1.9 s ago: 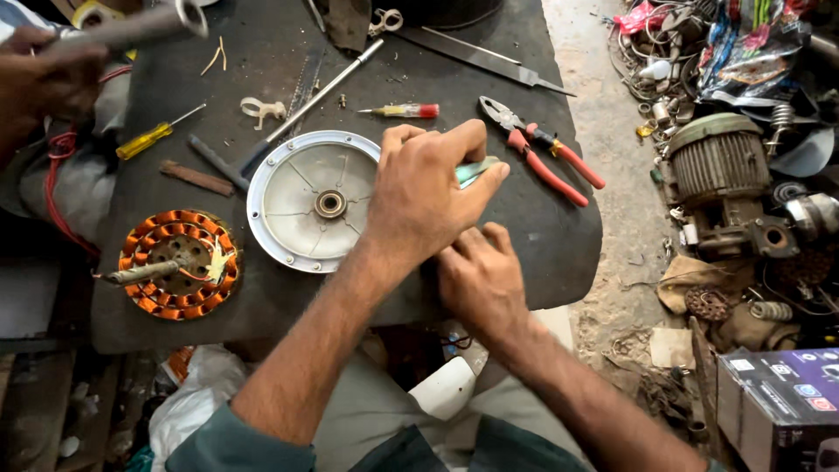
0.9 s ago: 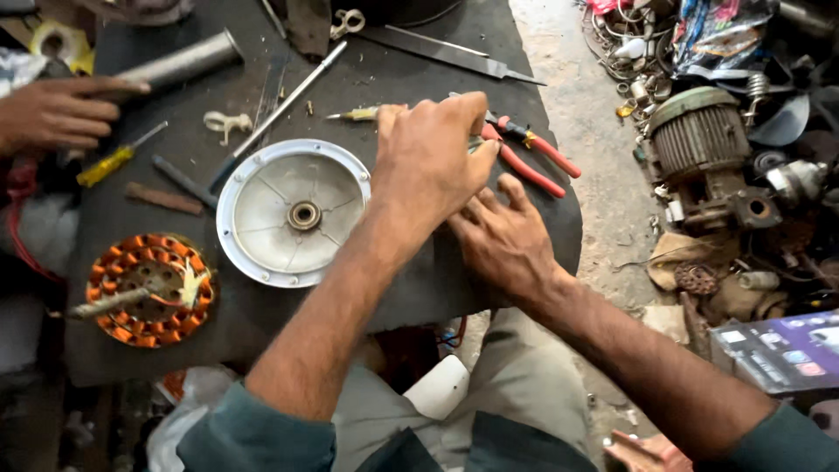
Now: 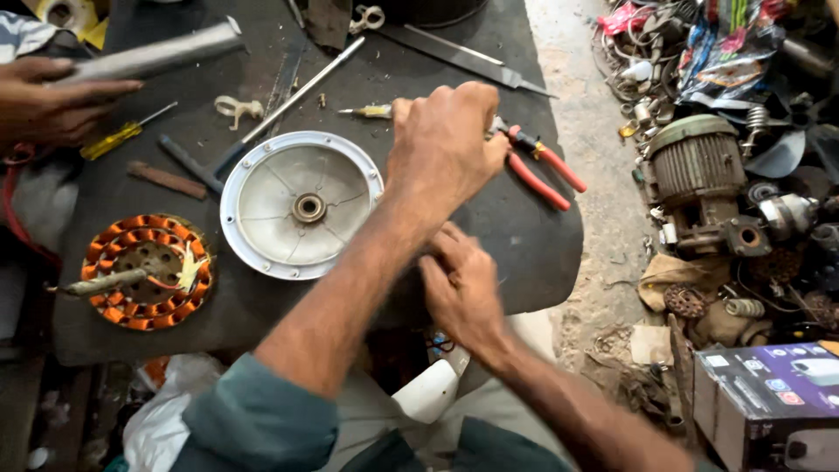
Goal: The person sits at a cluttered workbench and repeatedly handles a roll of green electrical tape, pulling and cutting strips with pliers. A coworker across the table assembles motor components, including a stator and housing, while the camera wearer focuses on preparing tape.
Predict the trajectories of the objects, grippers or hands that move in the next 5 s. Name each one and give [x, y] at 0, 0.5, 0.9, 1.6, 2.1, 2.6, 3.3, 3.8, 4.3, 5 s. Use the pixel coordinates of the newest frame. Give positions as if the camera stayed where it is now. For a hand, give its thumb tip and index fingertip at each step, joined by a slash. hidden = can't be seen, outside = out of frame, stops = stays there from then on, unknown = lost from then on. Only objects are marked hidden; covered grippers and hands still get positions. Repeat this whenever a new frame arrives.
green ring: [485, 138] [482, 130] [481, 133] [480, 134] [481, 140] [484, 139] hidden hidden [449, 193] [426, 188]
left hand: [503, 136]/[484, 128] [499, 125]/[482, 120] [505, 130]/[483, 123] [502, 132]/[476, 129] [505, 136]/[481, 134] [502, 128]/[481, 125] [513, 132]/[482, 130] [513, 139]/[497, 129] [489, 136]/[461, 134] [435, 183]/[409, 186]
right hand: [429, 273]/[419, 247] [472, 229]/[453, 201] [438, 257]/[414, 231] [457, 246]/[432, 223] [455, 248]/[423, 226] [442, 248]/[418, 225] [462, 248]/[443, 223] [438, 267]/[427, 250] [422, 283]/[415, 253] [474, 267]/[476, 250]

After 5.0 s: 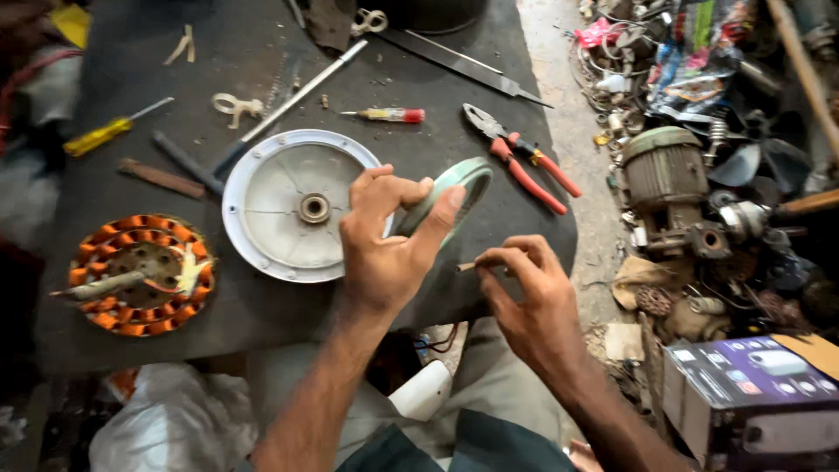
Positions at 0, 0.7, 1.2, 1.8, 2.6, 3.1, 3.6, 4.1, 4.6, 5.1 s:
green ring: [448, 199] [474, 198] [486, 196] [486, 190] [498, 181] [501, 179] [496, 180] [503, 174] [496, 190] [507, 192]
left hand: [458, 194]/[431, 196] [504, 193]/[510, 164] [512, 193]/[518, 170] [516, 184]/[524, 163] [524, 177]/[528, 162] [527, 170]/[535, 154] [515, 178]/[523, 162] [522, 172]/[529, 159] [520, 185]/[529, 167] [530, 187]/[545, 155]
right hand: [482, 277]/[485, 260] [461, 272]/[446, 251] [453, 279]/[441, 253] [443, 297]/[425, 274] [475, 267]/[460, 239] [453, 291]/[443, 276] [444, 286]/[432, 264] [425, 279]/[417, 267] [415, 274]/[407, 254] [407, 279]/[398, 259]

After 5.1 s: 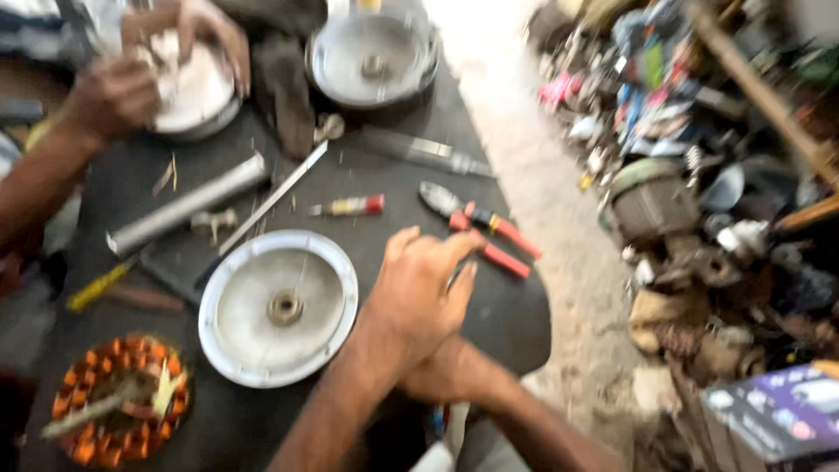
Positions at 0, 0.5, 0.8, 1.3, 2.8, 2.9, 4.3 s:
green ring: [454, 277] [456, 294] [457, 289] [443, 274] [445, 277] [439, 279] [433, 277]
left hand: [472, 270]/[481, 240] [479, 291]/[490, 264] [478, 287]/[486, 263] [464, 271]/[472, 251] [465, 273]/[473, 250] [462, 275]/[470, 252] [460, 268]/[465, 248]
right hand: [387, 364]/[378, 344] [397, 352]/[385, 328] [420, 327]/[413, 303] [414, 339]/[408, 316] [407, 354]/[404, 329] [402, 356]/[400, 336] [422, 391]/[407, 371]

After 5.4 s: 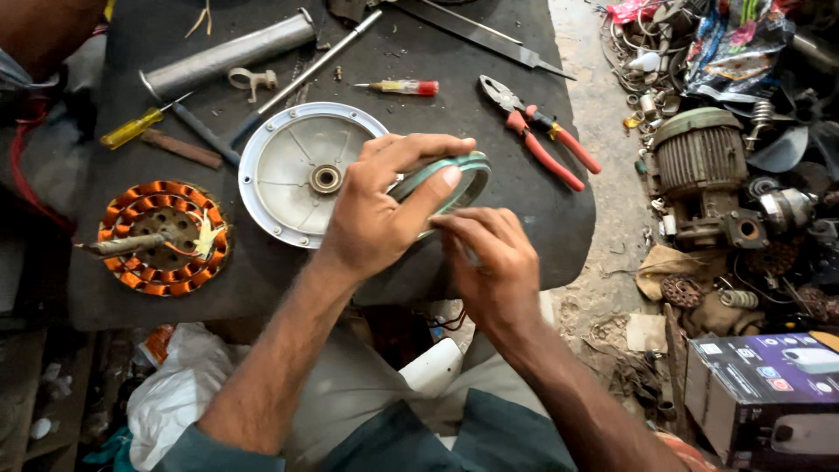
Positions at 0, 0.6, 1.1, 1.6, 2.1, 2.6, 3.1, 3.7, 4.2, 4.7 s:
green ring: [443, 191] [438, 183] [453, 187] [465, 186] [477, 183] [472, 178] [465, 164] [466, 158] [474, 170] [481, 170]
small brown sandpaper piece: [427, 233] [395, 239] hidden hidden hidden hidden hidden hidden hidden hidden
left hand: [449, 179]/[460, 148] [444, 158]/[456, 133] [464, 163]/[475, 139] [487, 174]/[494, 148] [495, 174]/[505, 151] [493, 168]/[503, 145] [491, 163]/[502, 142] [490, 157]/[498, 136] [498, 167]/[509, 140] [503, 170]/[510, 149]
right hand: [450, 238]/[444, 222] [420, 276]/[405, 236] [416, 280]/[409, 242] [420, 277]/[420, 257] [422, 276]/[418, 253] [418, 274]/[411, 245] [425, 258]/[420, 239] [410, 264]/[412, 258] [402, 268]/[408, 262] [415, 263]/[425, 252]

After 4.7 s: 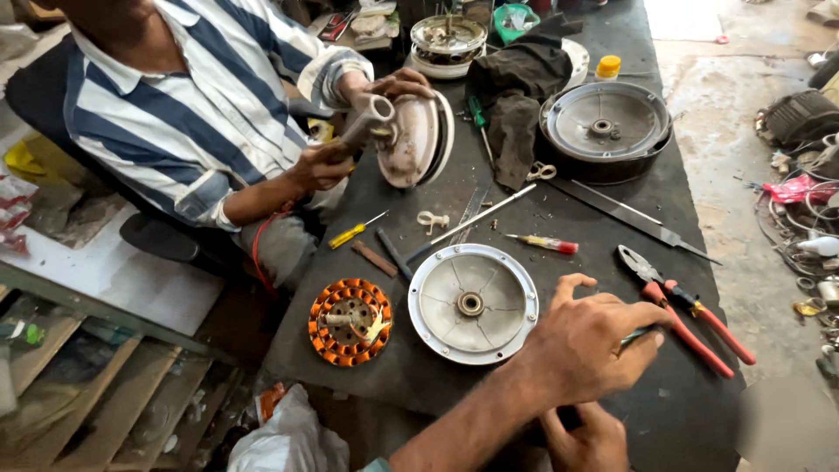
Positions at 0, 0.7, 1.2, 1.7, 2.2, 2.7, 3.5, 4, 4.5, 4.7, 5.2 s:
green ring: [633, 341] [633, 336] [620, 327] [625, 332] [624, 340] [628, 338] [634, 334] hidden hidden hidden hidden
left hand: [657, 347]/[664, 328] [660, 344]/[664, 326] [650, 337]/[654, 324] [653, 338]/[654, 325] [650, 345]/[652, 333] [615, 339]/[608, 313] [653, 335]/[646, 331] [680, 347]/[660, 351] [680, 351]/[659, 350] [684, 347]/[668, 348] [678, 343]/[662, 351]
right hand: [542, 407]/[552, 399] [540, 397]/[551, 389] [545, 395]/[547, 384] [545, 397]/[548, 385] [538, 396]/[542, 381] [529, 398]/[535, 380] [570, 415]/[562, 404] [593, 417]/[584, 402] [564, 423]/[569, 415] [581, 424]/[577, 406] [595, 406]/[603, 390]

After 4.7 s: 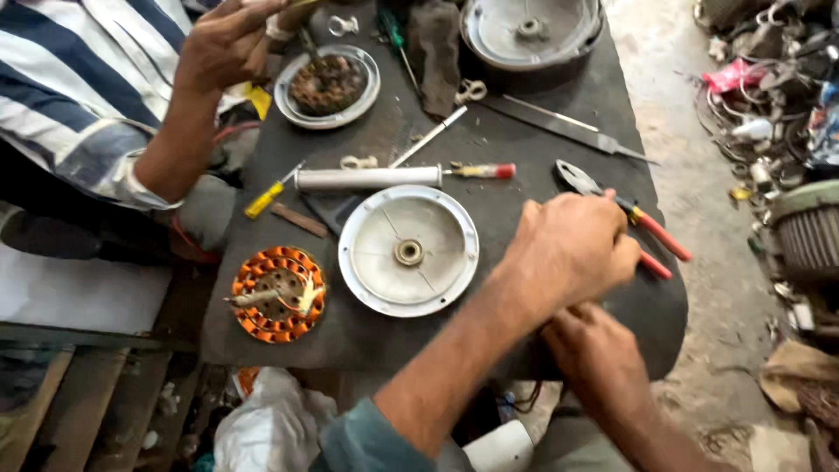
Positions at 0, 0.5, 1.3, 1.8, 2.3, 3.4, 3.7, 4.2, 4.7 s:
small brown sandpaper piece: hidden hidden [606, 300] [580, 297] [552, 294] hidden hidden hidden hidden
left hand: [623, 240]/[609, 244] [617, 237]/[603, 248] [601, 221]/[586, 234] [596, 222]/[585, 231] [592, 218]/[580, 230] [608, 227]/[599, 231] [611, 224]/[599, 235] [615, 229]/[600, 241] [610, 236]/[594, 242]
right hand: [532, 331]/[527, 315] [544, 312]/[551, 296] [626, 324]/[618, 310] [557, 295]/[549, 278] [539, 303]/[538, 293] [521, 327]/[519, 301] [520, 319]/[521, 303] [512, 331]/[510, 294] [532, 329]/[523, 302]

